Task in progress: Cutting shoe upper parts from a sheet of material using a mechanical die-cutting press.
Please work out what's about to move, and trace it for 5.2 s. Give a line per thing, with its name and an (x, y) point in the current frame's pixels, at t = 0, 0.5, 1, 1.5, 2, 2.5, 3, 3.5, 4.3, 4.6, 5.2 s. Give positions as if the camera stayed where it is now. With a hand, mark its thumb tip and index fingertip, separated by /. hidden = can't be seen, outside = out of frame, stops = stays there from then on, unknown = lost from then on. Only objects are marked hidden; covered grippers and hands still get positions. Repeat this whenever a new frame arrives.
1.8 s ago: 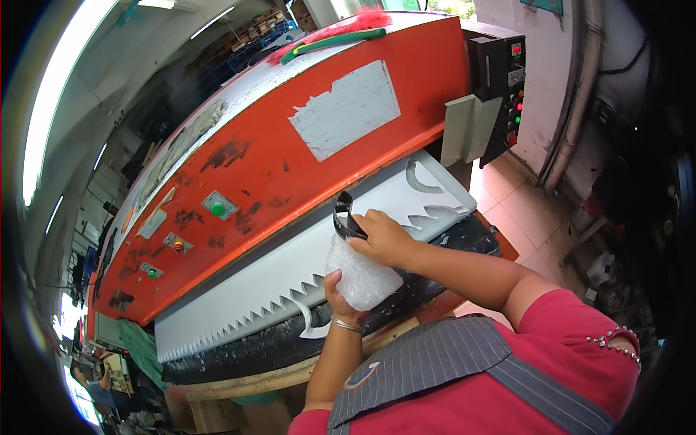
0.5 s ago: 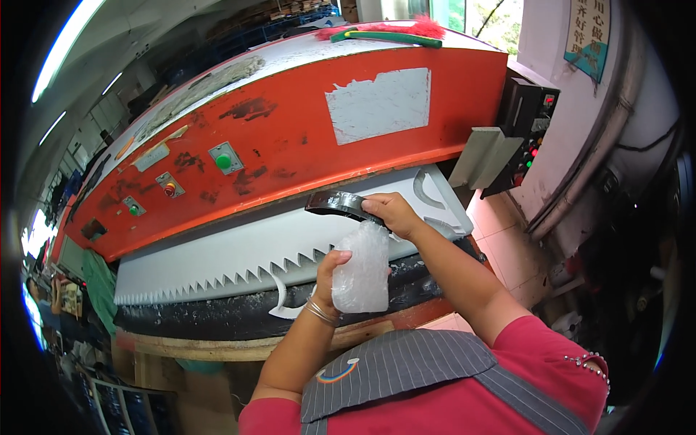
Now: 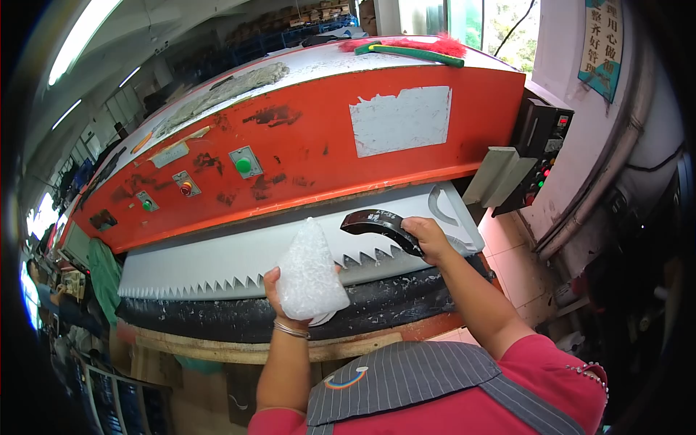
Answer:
white wax block: (310, 274) (328, 283) (339, 286) (244, 59) (241, 64) (238, 69) stops
curved black metal cutting die: (381, 226) (365, 240) (365, 248) (386, 297) (375, 310) (409, 301) (421, 213) (423, 213) (428, 212) (425, 213) (437, 214)
white layered material sheet: (256, 259) (256, 259) (256, 259) (256, 259) (256, 259) (256, 259) (256, 259) (256, 259) (256, 259) (354, 220) (336, 238)
sliding press table with black cover: (256, 321) (256, 321) (256, 321) (256, 321) (256, 321) (256, 321) (256, 321) (256, 321) (256, 321) (358, 321) (392, 287)
left hand: (284, 271)/(324, 246) (298, 272)/(339, 253) (322, 279)/(335, 255) (264, 96)/(244, 47) (323, 64)/(312, 45) (387, 251)/(386, 220) (391, 242)/(382, 218) (403, 235)/(402, 207) (402, 239)/(400, 208) (401, 238)/(401, 206) (377, 228)/(377, 213)
right hand: (400, 222)/(393, 228) (385, 257)/(382, 241) (372, 260)/(375, 248) (392, 315)/(395, 297) (379, 331)/(387, 317) (417, 324)/(420, 307) (429, 242)/(433, 220) (437, 246)/(444, 222) (442, 245)/(447, 223) (437, 245)/(445, 224) (455, 233)/(466, 207)

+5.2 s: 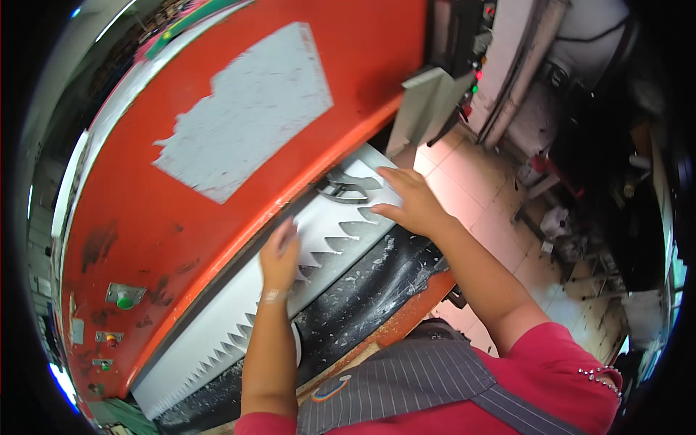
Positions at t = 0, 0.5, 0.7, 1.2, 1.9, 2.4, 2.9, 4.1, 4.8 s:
curved black metal cutting die: (344, 190) (344, 190) (344, 190) (344, 190) (344, 190) (347, 211) (426, 247) (370, 316) (357, 253)
white layered material sheet: (250, 294) (257, 318) stops
sliding press table with black cover: (332, 321) (220, 400) (220, 400) (286, 351) (355, 363) stops
left hand: (288, 246)/(279, 227) (119, 372)/(115, 381) (112, 401)/(103, 402) (284, 394)/(283, 387) (334, 351)/(327, 343) (364, 282)/(355, 261) (391, 307)/(372, 274) (313, 401)/(297, 394) (329, 249)/(305, 232)
right hand: (374, 212)/(373, 175) (167, 352)/(149, 325) (123, 353)/(117, 342) (329, 393)/(318, 371) (341, 273)/(348, 263) (349, 234)/(365, 218) (449, 251)/(428, 255) (371, 329)/(377, 300) (378, 274)/(377, 230)

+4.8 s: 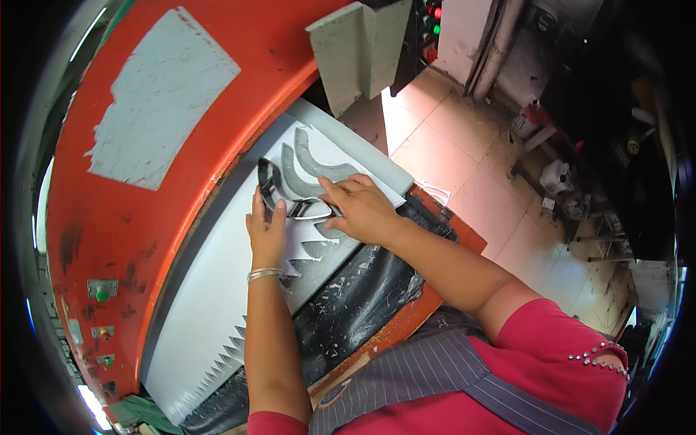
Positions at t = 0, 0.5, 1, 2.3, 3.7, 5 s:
curved black metal cutting die: (287, 201) (291, 192) (235, 221) (235, 221) (343, 432) (275, 270)
sliding press table with black cover: (324, 315) (324, 315) (324, 315) (274, 323) (320, 349) (320, 349)
left hand: (281, 202)/(262, 187) (287, 202)/(266, 184) (179, 304)/(171, 295) (284, 380)/(282, 377) (369, 395)/(359, 369) (262, 249)/(239, 228)
right hand: (330, 225)/(325, 179) (332, 223)/(326, 184) (292, 262)/(282, 220) (315, 376)/(304, 363) (378, 384)/(381, 366) (326, 266)/(317, 222)

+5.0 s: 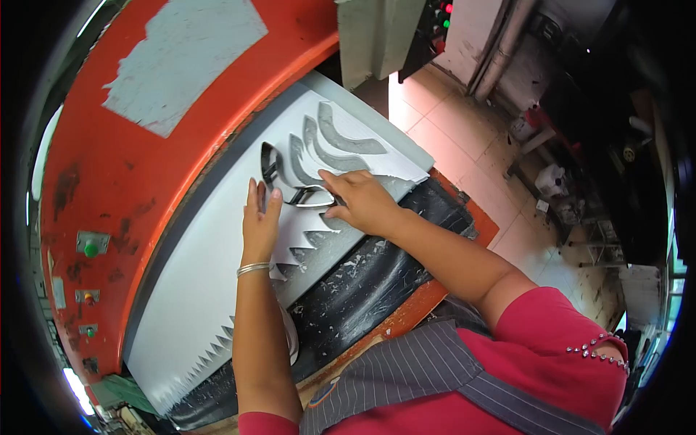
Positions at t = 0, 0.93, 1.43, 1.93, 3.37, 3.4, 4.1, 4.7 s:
curved black metal cutting die: (288, 185) (284, 190) (235, 201) hidden (346, 189) (351, 191) outside (350, 434)
white layered material sheet: (223, 239) (220, 272) (228, 274) stops
sliding press table with black cover: (324, 304) (303, 316) (198, 394) stops
left hand: (273, 194)/(253, 179) (286, 181)/(257, 161) (116, 346)/(115, 363) (163, 363)/(158, 356) (339, 284)/(322, 256) (338, 285)/(322, 258) (435, 413)/(413, 394) (295, 416)/(313, 395)
right hand: (330, 215)/(325, 172) (329, 206)/(321, 174) (162, 316)/(138, 280) (247, 347)/(243, 319) (346, 195)/(355, 183) (362, 184)/(366, 178) (423, 399)/(421, 386) (356, 385)/(337, 377)

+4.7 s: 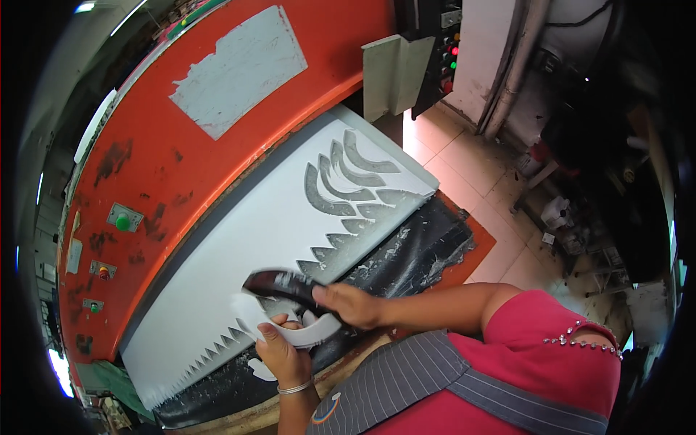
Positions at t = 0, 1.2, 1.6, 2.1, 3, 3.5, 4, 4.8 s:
curved black metal cutting die: (287, 288) (304, 200) (307, 213) hidden hidden (317, 246) (398, 241) outside
white layered material sheet: (250, 241) (250, 241) (232, 291) (246, 305) stops
sliding press table with black cover: (332, 337) (332, 337) (326, 318) (249, 410) (301, 385) (377, 424) stops
curved white cut piece stack: (288, 334) hidden hidden (252, 347) stops
left hand: (260, 323)/(281, 317) (294, 207)/(283, 188) (293, 206)/(276, 195) (107, 372)/(105, 384) (328, 383)/(319, 380) (346, 317)/(326, 296) (369, 328)/(341, 304) (458, 415)/(430, 397)
right hand: (313, 300)/(302, 301) (333, 237)/(332, 199) (329, 233)/(327, 197) (153, 350)/(137, 315) (357, 378)/(344, 364) (327, 266)/(342, 240) (402, 239)/(399, 237) (428, 405)/(413, 399)

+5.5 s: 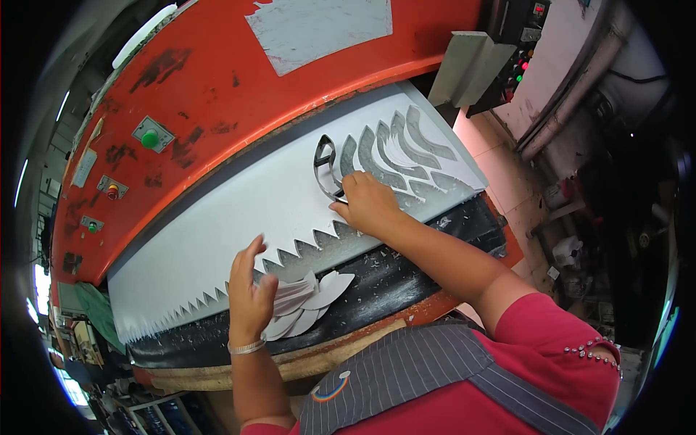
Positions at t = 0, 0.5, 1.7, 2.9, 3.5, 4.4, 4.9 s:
curved black metal cutting die: (327, 170) (331, 180) hidden hidden (358, 244) (445, 365) (472, 373)
sliding press table with black cover: (343, 304) (343, 304) (343, 304) (309, 273) (353, 307) stops
curved white cut piece stack: (291, 294) (291, 294) (291, 294) (265, 273) (326, 378) hidden hidden
curved white cut piece stack: hidden hidden hidden hidden hidden (424, 364) (445, 378)
left hand: (280, 268)/(262, 241) (318, 186)/(307, 168) (92, 307)/(83, 311) (242, 312)/(229, 294) (303, 345)/(285, 328) (419, 372)/(421, 344) (478, 399)/(445, 380)
right hand: (334, 213)/(345, 188) (358, 220)/(364, 186) (130, 281)/(125, 259) (344, 359)/(339, 342) (368, 338)/(369, 325) (448, 380)/(436, 372) (448, 397)/(436, 393)

